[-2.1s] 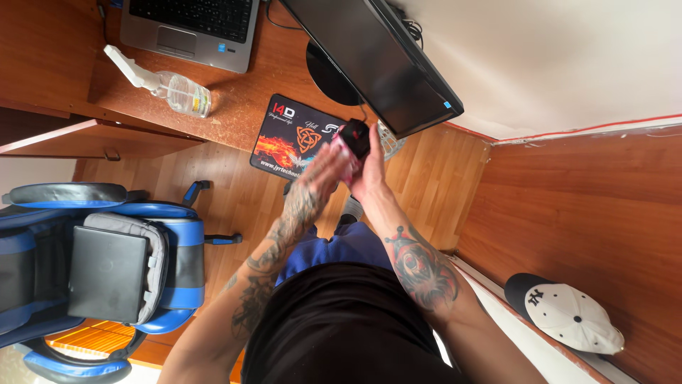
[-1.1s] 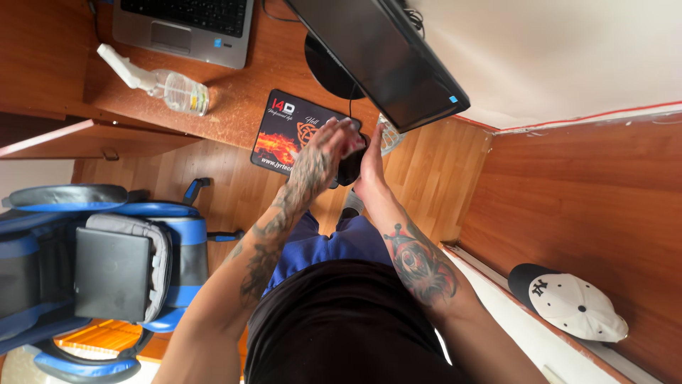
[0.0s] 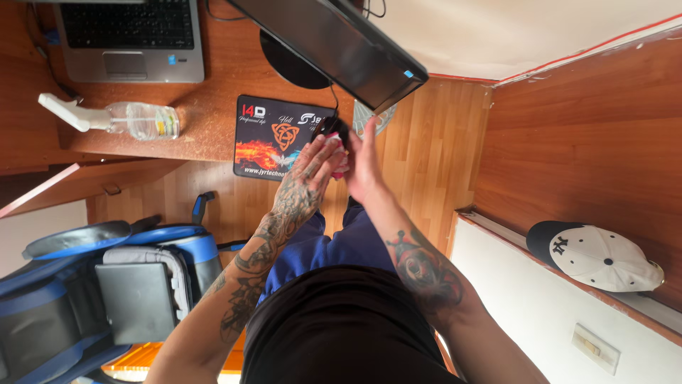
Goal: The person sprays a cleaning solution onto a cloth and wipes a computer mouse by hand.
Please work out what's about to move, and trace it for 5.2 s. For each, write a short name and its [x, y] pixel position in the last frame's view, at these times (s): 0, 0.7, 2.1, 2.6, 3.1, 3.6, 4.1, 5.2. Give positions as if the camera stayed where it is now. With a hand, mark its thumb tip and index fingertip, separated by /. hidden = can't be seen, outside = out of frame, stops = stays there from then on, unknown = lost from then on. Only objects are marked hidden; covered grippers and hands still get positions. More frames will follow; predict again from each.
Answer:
black wired computer mouse: [331, 133] [322, 137] [317, 167] [322, 161] [323, 166] [322, 147] [323, 170] [310, 176]
pink and white striped cloth: [338, 155] [326, 188] [303, 144] [301, 135] [309, 141] [315, 145] [308, 141] [287, 153]
left hand: [329, 172]/[341, 146] [313, 200]/[325, 179] [293, 164]/[298, 150] [292, 150]/[290, 125] [296, 156]/[302, 133] [306, 173]/[313, 160] [305, 162]/[311, 144] [291, 191]/[303, 171]
right hand: [377, 122]/[331, 126] [376, 113]/[324, 115] [318, 122]/[303, 141] [326, 127]/[310, 142] [331, 130]/[307, 133] [339, 124]/[313, 126] [335, 137]/[312, 137] [313, 138]/[292, 144]

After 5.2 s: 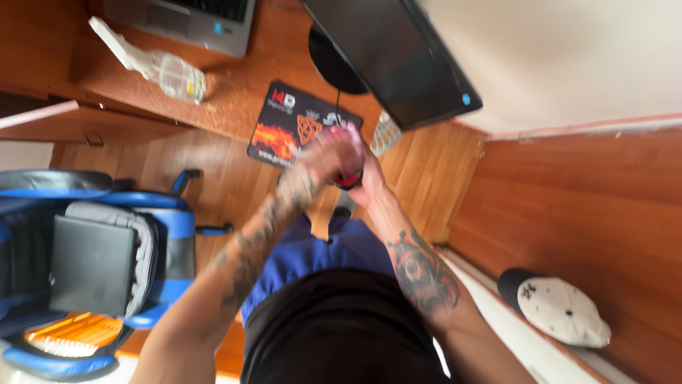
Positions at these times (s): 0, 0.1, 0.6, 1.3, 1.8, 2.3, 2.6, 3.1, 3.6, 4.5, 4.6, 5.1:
black wired computer mouse: [348, 171] [345, 152] [315, 136] [294, 132] [292, 118] [288, 125] [295, 108] [293, 111] [292, 114] [292, 118] stops
pink and white striped cloth: [343, 142] [354, 183] [282, 157] [289, 171] [338, 113] [297, 109] [281, 122] [283, 126] [281, 133] [281, 150] [285, 153] [258, 115]
left hand: [335, 178]/[355, 162] [335, 198]/[353, 183] [274, 161]/[270, 151] [291, 176]/[289, 166] [295, 151]/[271, 120] [297, 147]/[278, 121] [294, 147]/[278, 120] [292, 149]/[277, 123] [291, 148]/[275, 123] [277, 153]/[273, 145] [282, 154]/[278, 148] [264, 114]/[252, 107]
right hand: [359, 136]/[337, 137] [361, 131]/[336, 139] [315, 127]/[333, 120] [286, 183]/[285, 156] [329, 118]/[345, 115] [301, 118]/[296, 104] [289, 136]/[279, 127] [291, 139]/[282, 132] [287, 146]/[277, 138] [284, 162]/[279, 151] [284, 166]/[288, 157] [289, 138]/[299, 93]

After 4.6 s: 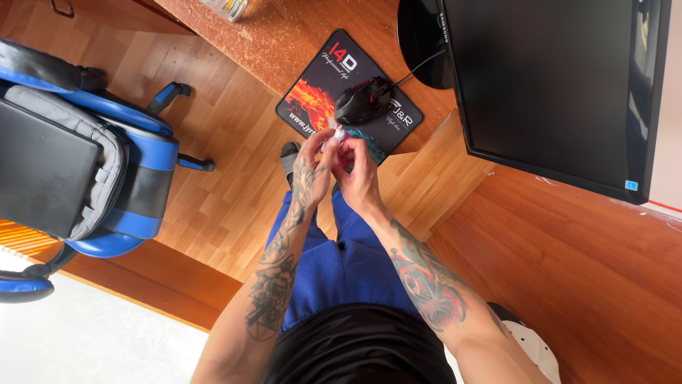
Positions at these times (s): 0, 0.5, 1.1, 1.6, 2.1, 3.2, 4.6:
pink and white striped cloth: [339, 143] [327, 85] [366, 73] [378, 73] [334, 128] [335, 139] [357, 108]
left hand: [335, 144]/[330, 133] [334, 87]/[322, 72] [369, 83]/[368, 65] [372, 83]/[379, 65] [324, 145]/[337, 128] [335, 158]/[341, 149] [349, 140]/[341, 96]
right hand: [331, 159]/[341, 150] [352, 127]/[389, 74] [352, 126]/[390, 81] [356, 123]/[394, 79] [356, 132]/[391, 81] [380, 129]/[392, 85] [357, 128]/[356, 110]

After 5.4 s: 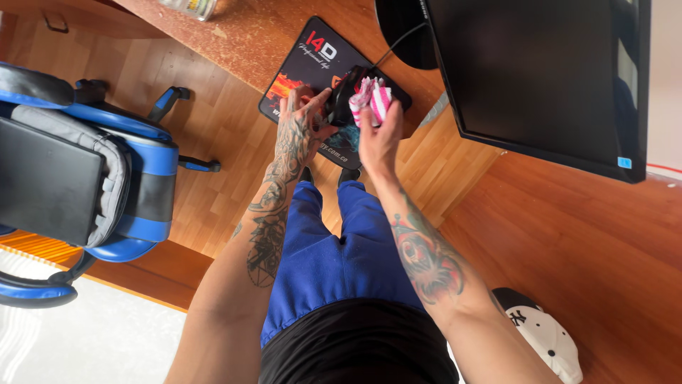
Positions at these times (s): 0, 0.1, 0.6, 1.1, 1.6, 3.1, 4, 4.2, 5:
black wired computer mouse: [344, 96] [345, 92] [345, 96] [342, 99] [341, 103] [344, 84] [347, 90] [350, 89] [326, 84]
pink and white striped cloth: [371, 101] [366, 106] [380, 106] [365, 75] [355, 76] [371, 93] [367, 112] [363, 129] [330, 161]
left hand: [332, 135]/[326, 90] [333, 134]/[326, 90] [331, 139]/[315, 88] [335, 131]/[321, 97] [332, 129]/[320, 95] [313, 87]/[325, 53] [349, 120]/[330, 69] [333, 121]/[330, 78] [308, 176]/[292, 158]
right hand: [367, 107]/[381, 100] [353, 112]/[373, 103] [376, 111]/[385, 100] [369, 84]/[370, 69] [360, 87]/[359, 67] [366, 101]/[378, 81] [359, 119]/[366, 106] [363, 133]/[361, 123] [358, 151]/[356, 123]

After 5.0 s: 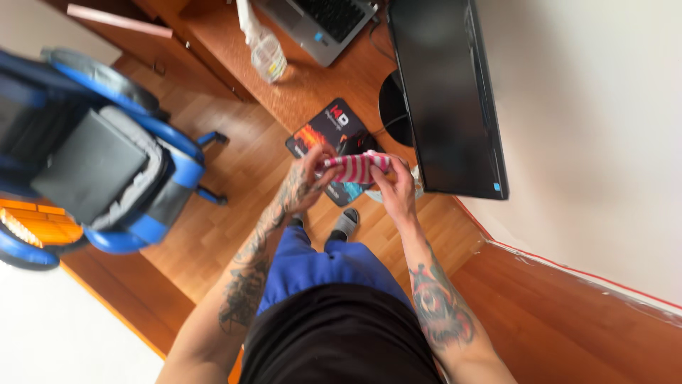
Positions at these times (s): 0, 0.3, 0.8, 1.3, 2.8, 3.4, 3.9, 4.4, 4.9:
pink and white striped cloth: [354, 167] [309, 193] [260, 211] [255, 228] [224, 277] [201, 273] [218, 264] [269, 271] [348, 225]
left hand: [339, 170]/[331, 158] [289, 173]/[285, 165] [240, 191]/[244, 187] [220, 230]/[227, 229] [176, 271]/[186, 261] [152, 285]/[162, 273] [177, 242]/[190, 246] [248, 253]/[258, 248] [297, 226]/[290, 214]
right hand: [373, 166]/[376, 152] [340, 193]/[339, 182] [288, 202]/[286, 196] [265, 229]/[270, 227] [268, 260]/[260, 249] [251, 265]/[247, 246] [273, 242]/[256, 236] [281, 267]/[276, 249] [364, 225]/[356, 213]

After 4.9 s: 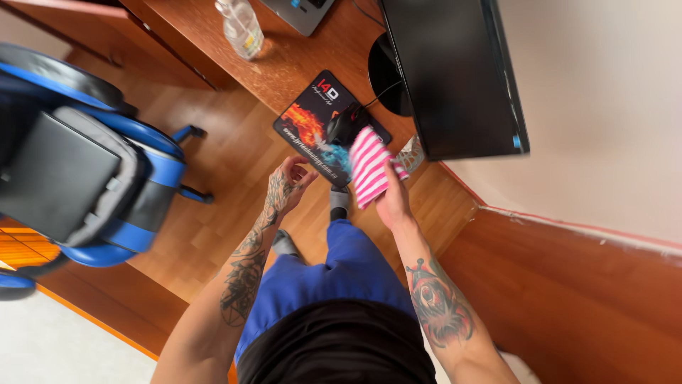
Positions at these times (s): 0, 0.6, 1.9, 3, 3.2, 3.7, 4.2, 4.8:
black wired computer mouse: [346, 125] hidden [362, 98] [347, 110] [351, 107] [359, 102] [368, 96] hidden
pink and white striped cloth: [372, 165] [364, 101] [386, 84] [365, 90] [363, 94] [361, 105] [362, 128] [372, 87]
left hand: [316, 174]/[306, 163] [351, 137]/[342, 116] [364, 128]/[349, 102] [355, 128]/[343, 98] [344, 131]/[336, 109] [329, 128]/[325, 114] [316, 128]/[315, 117] [335, 126]/[332, 112]
right hand: [390, 162]/[378, 153] [354, 128]/[346, 106] [370, 108]/[380, 79] [350, 118]/[349, 93] [354, 120]/[344, 102] [358, 131]/[343, 108] [374, 125]/[360, 122] [352, 111]/[349, 89]

